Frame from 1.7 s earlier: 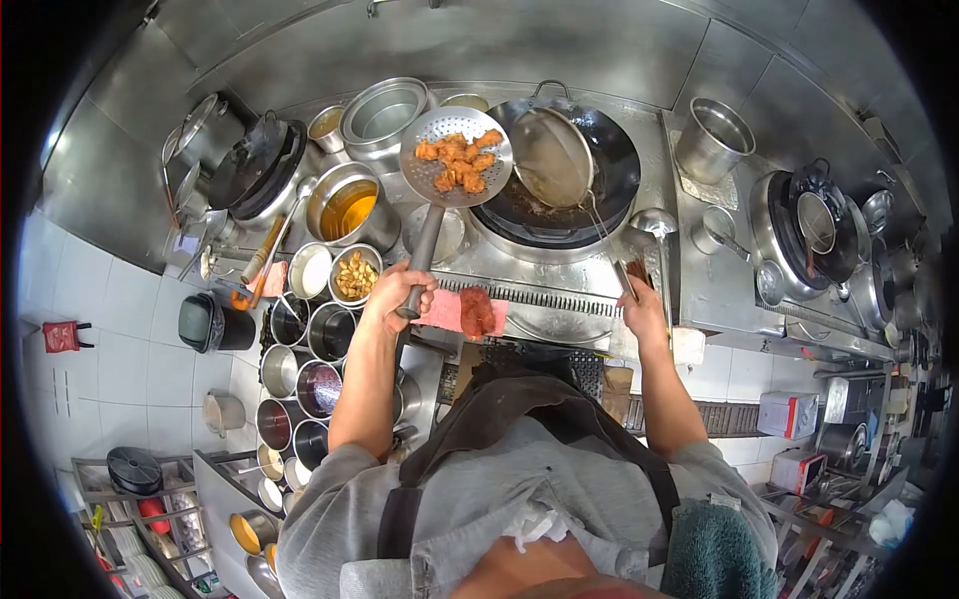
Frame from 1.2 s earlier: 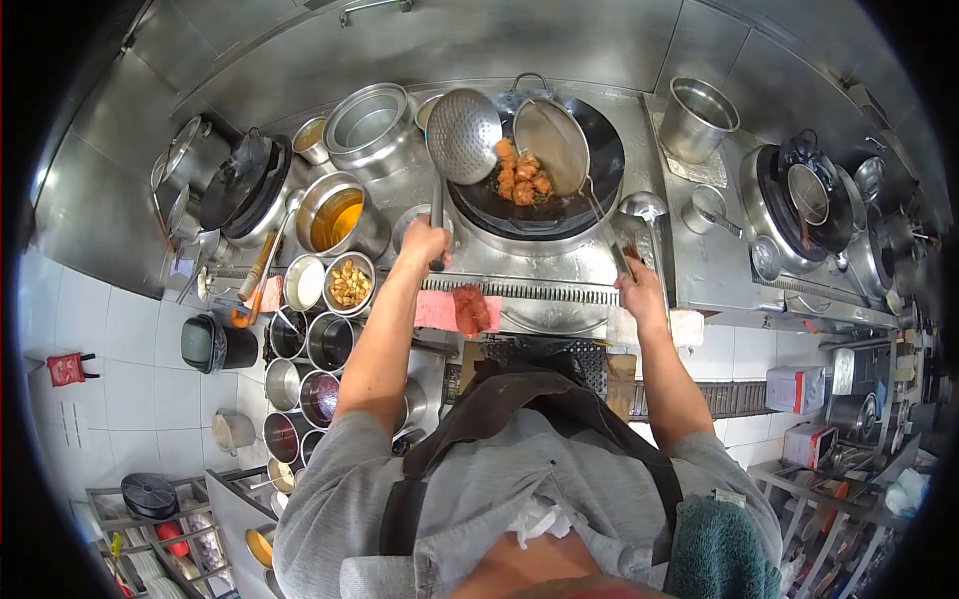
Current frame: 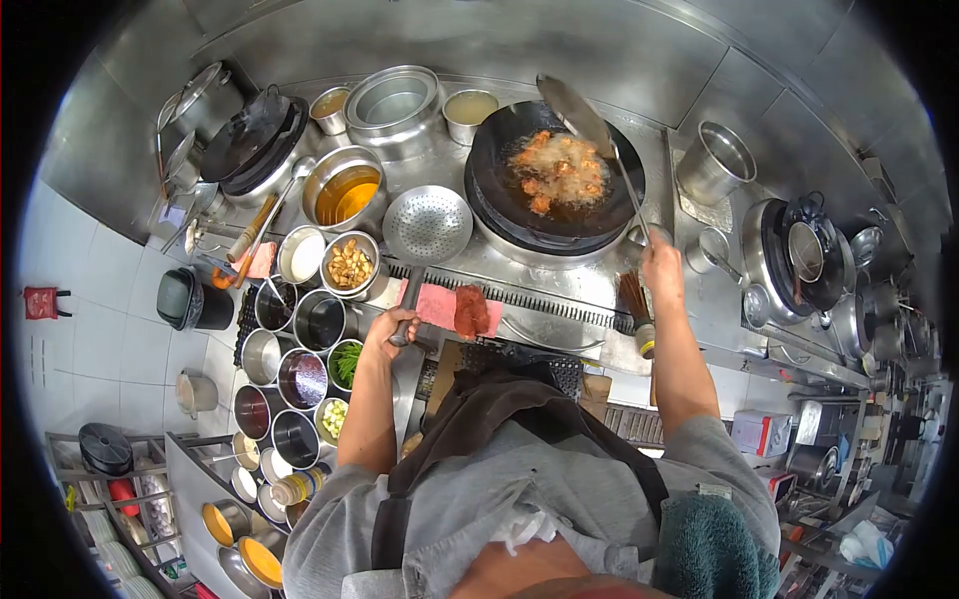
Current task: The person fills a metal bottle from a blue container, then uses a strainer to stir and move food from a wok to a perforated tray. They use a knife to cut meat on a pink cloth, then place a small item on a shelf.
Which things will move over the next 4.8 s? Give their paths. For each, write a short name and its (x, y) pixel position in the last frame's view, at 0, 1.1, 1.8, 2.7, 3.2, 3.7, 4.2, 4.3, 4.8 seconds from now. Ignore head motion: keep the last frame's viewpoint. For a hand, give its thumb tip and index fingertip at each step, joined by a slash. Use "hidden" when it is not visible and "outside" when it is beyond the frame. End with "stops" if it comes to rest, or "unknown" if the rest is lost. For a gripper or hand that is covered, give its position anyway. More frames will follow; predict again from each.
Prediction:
wire mesh strainer with long handle: (580, 120) (581, 125) (556, 148) (608, 163) (613, 150) (607, 173) (595, 173) (589, 176) (597, 163)
batch of fried meat pieces: (559, 169) (559, 169) (560, 184) (551, 175) (551, 175) (551, 175) (541, 177) (535, 176) (530, 172)
left hand: (411, 312)/(411, 313) (376, 336)/(367, 325) (396, 325)/(390, 311) (406, 310)/(403, 296) (405, 328)/(401, 315) (439, 317)/(437, 301) (440, 325)/(438, 308) stops
right hand: (650, 249)/(646, 231) (648, 262)/(646, 242) (625, 274)/(624, 252) (680, 321)/(680, 301) (673, 299)/(672, 277) (649, 305)/(641, 302) (646, 303)/(639, 297) (648, 306)/(641, 301) (630, 292)/(625, 283)

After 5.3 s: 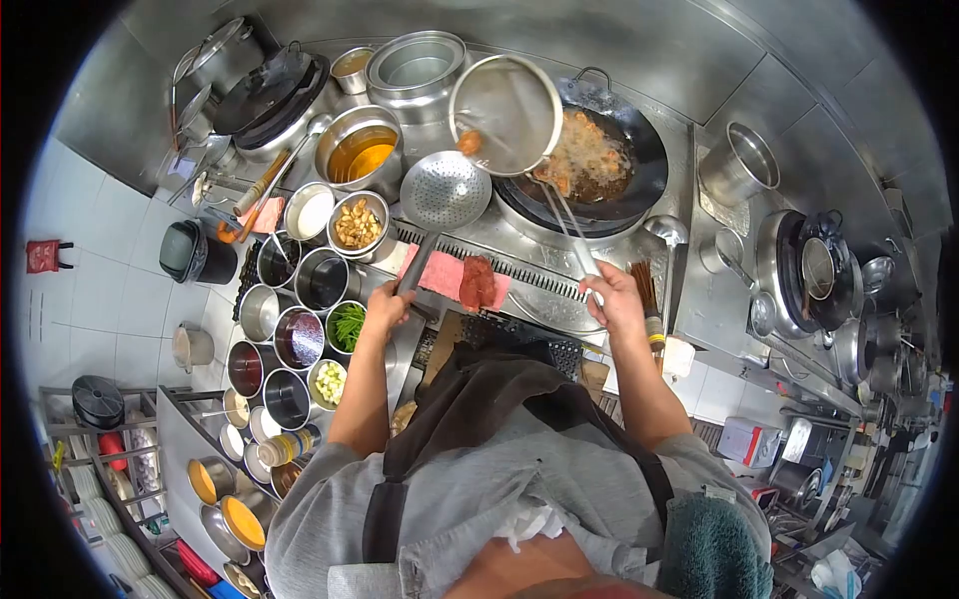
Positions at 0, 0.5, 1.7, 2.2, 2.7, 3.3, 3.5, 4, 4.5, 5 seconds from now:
wire mesh strainer with long handle: (508, 120) (547, 92) (561, 112) (600, 97) (586, 153) stops
single piece of fried meat: (469, 142) (445, 200) stops
left hand: (412, 293)/(409, 289) (405, 296)/(401, 289) (413, 299)/(404, 289) (402, 307)/(388, 292) (400, 394)/(380, 381) (519, 577)/(506, 575) outside outside outside outside
right hand: (590, 279)/(582, 262) (606, 246)/(603, 225) (625, 268)/(619, 256) (666, 249)/(667, 228) (605, 304)/(601, 289) (551, 433)/(542, 433) (546, 468)/(536, 465) (598, 449)/(592, 444) (614, 482)/(609, 477) (614, 479)/(610, 475)

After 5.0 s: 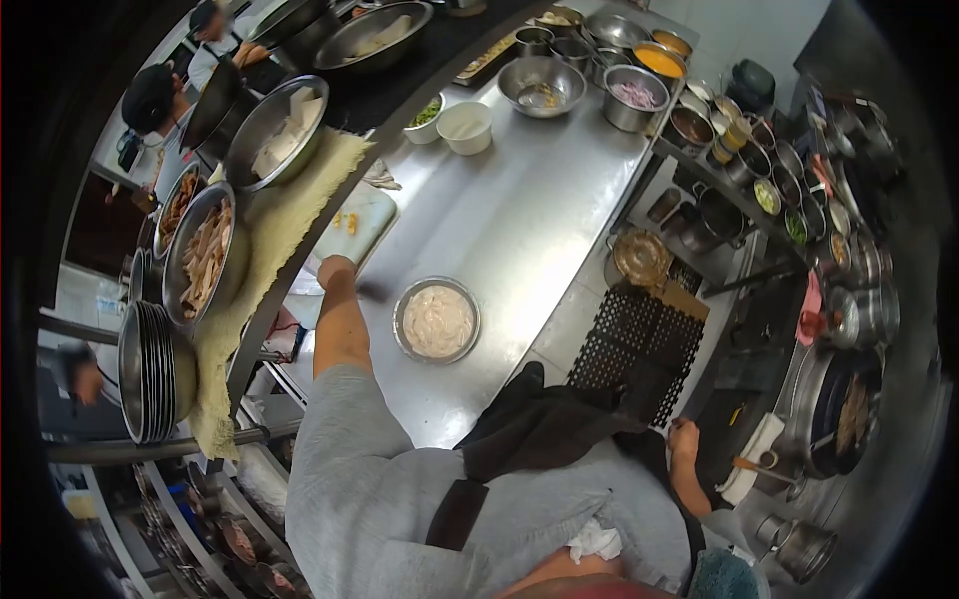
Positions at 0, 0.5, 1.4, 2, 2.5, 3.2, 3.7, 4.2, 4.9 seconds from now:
large knife with yellow-orange handle: (327, 260) (327, 260) (326, 256) (403, 221) (769, 307) (835, 367) (840, 351) (841, 337) (835, 332)
left hand: (345, 266)/(341, 267) (326, 282)/(328, 290) (348, 253)/(359, 259) (401, 259)/(405, 264) (733, 317)/(724, 318) (861, 283)/(861, 282) (838, 318)/(841, 313) stops
right hand: (674, 424)/(673, 421) (659, 421)/(660, 416) (668, 415)/(668, 410) (678, 409)/(678, 402) (782, 365)/(804, 339) (819, 379)/(817, 384) (834, 361)/(824, 364) (836, 347)/(827, 351) (831, 340)/(823, 344)

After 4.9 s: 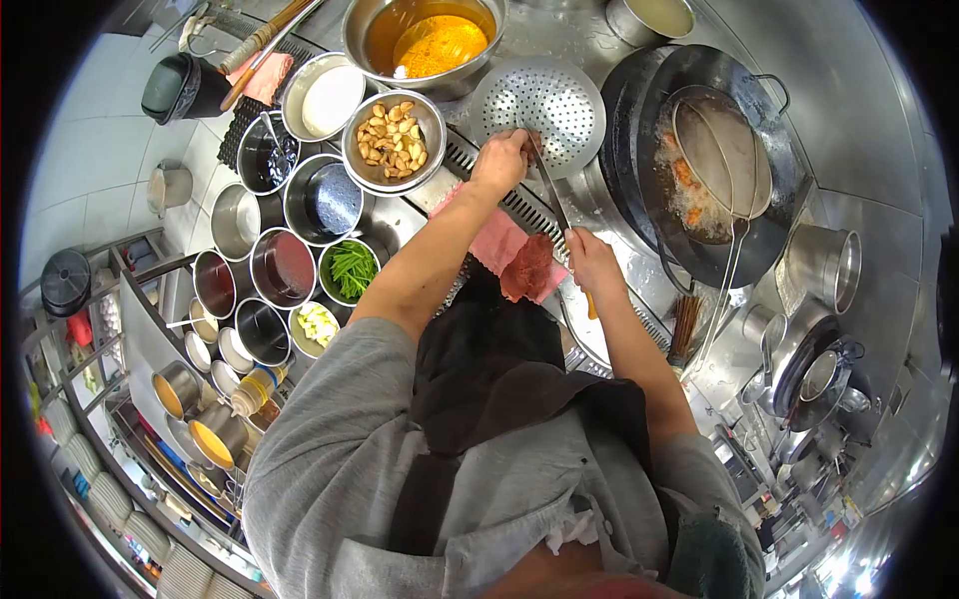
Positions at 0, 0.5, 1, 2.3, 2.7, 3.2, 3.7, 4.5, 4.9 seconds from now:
large knife with yellow-orange handle: (562, 222) (575, 243) (570, 234) (564, 230) (583, 270) (629, 350) (698, 403) (689, 424) (592, 453)
single piece of fried meat: (530, 142) (533, 146) (529, 135) (534, 132) (529, 134) (536, 134) (666, 189) hidden hidden
left hand: (524, 152)/(525, 144) (524, 150)/(522, 141) (524, 137)/(515, 134) (528, 133)/(525, 123) (523, 133)/(518, 121) (539, 129)/(519, 117) (665, 182)/(664, 157) (556, 425)/(545, 415) (456, 488)/(461, 474)
right hand: (573, 238)/(571, 247) (584, 255)/(585, 264) (583, 246)/(584, 260) (579, 234)/(571, 250) (592, 285)/(592, 302) (636, 401)/(632, 405) (686, 445)/(675, 447) (680, 453)/(683, 442) (594, 479)/(597, 455)

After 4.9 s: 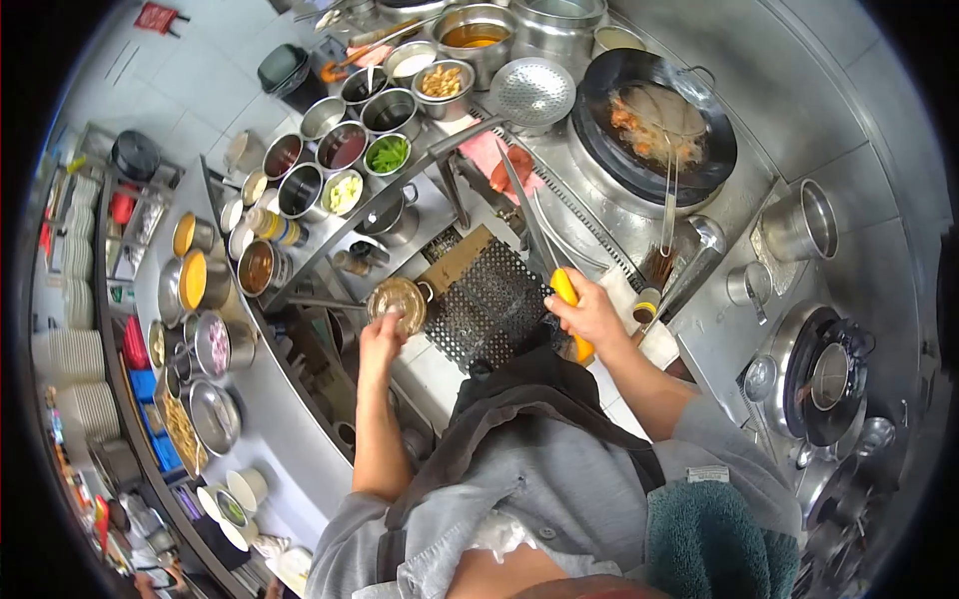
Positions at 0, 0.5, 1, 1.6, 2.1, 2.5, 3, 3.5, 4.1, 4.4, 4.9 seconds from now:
wire mesh strainer with long handle: (664, 115) (664, 115) (679, 113) (639, 87) (687, 102) (675, 108) (668, 101) (674, 104) (652, 102) (653, 111) (680, 130)
large knife with yellow-orange handle: (545, 258) (492, 281) (458, 205) (488, 124) (453, 114) (455, 108) (468, 112) (460, 116) (480, 112) (474, 109) (466, 111)
batch of fried meat pieces: (652, 129) (652, 129) (652, 129) (674, 119) (654, 107) (638, 98) (638, 98) (638, 98) (648, 105) (609, 85) (621, 81)
left hand: (397, 306)/(408, 315) (490, 269)/(496, 283) (460, 201)/(465, 215) (492, 124)/(495, 138) (456, 111)/(458, 125) (458, 106)/(462, 119) (473, 111)/(478, 122) (464, 116)/(468, 128) (482, 113)/(487, 126) (477, 109)/(482, 123) (470, 112)/(477, 118)
right hand: (549, 303)/(554, 279) (514, 326)/(522, 284) (699, 215)/(706, 197) (667, 200)/(674, 182) (703, 193)/(708, 178) (658, 218)/(660, 209) (653, 215)/(653, 209) (650, 206)/(651, 197) (653, 217)/(654, 205) (634, 196)/(631, 191) (653, 231)/(652, 222)

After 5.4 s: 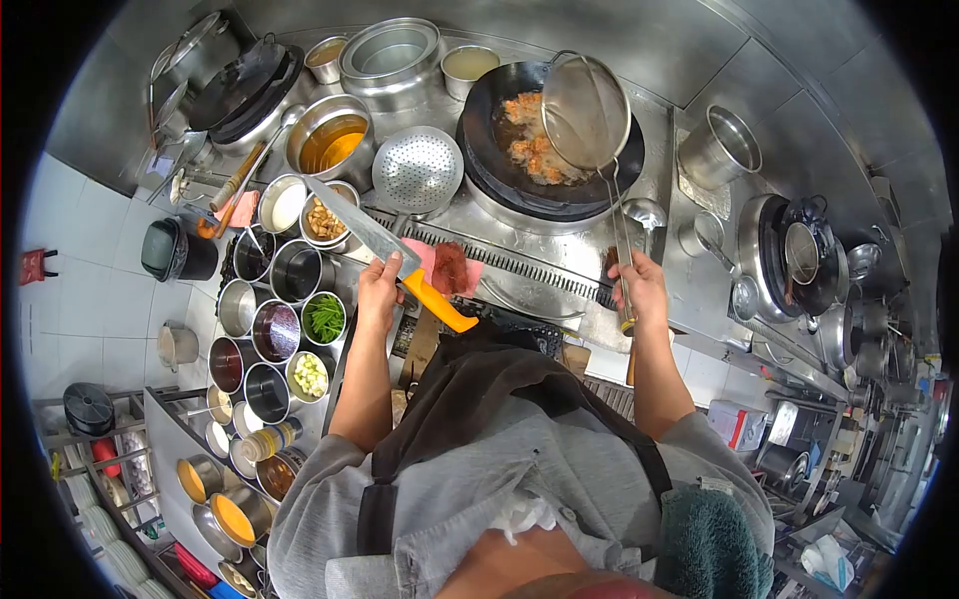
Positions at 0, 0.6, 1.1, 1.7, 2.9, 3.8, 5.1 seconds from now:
wire mesh strainer with long handle: (587, 117) (590, 127) (621, 114) (593, 121) (590, 107) (552, 130) (747, 263)
large knife with yellow-orange handle: (393, 255) (377, 261) (388, 254) (401, 251) (393, 250) (379, 268) (717, 464)
left hand: (398, 254)/(406, 256) (382, 259)/(392, 266) (393, 254)/(403, 260) (407, 254)/(416, 264) (399, 248)/(409, 256) (385, 268)/(396, 274) (725, 417)/(721, 404)
right hand: (623, 267)/(615, 255) (622, 273)/(616, 258) (643, 231)/(640, 220) (615, 238)/(610, 232) (658, 255)/(658, 232) (596, 245)/(604, 223) (708, 464)/(705, 467)

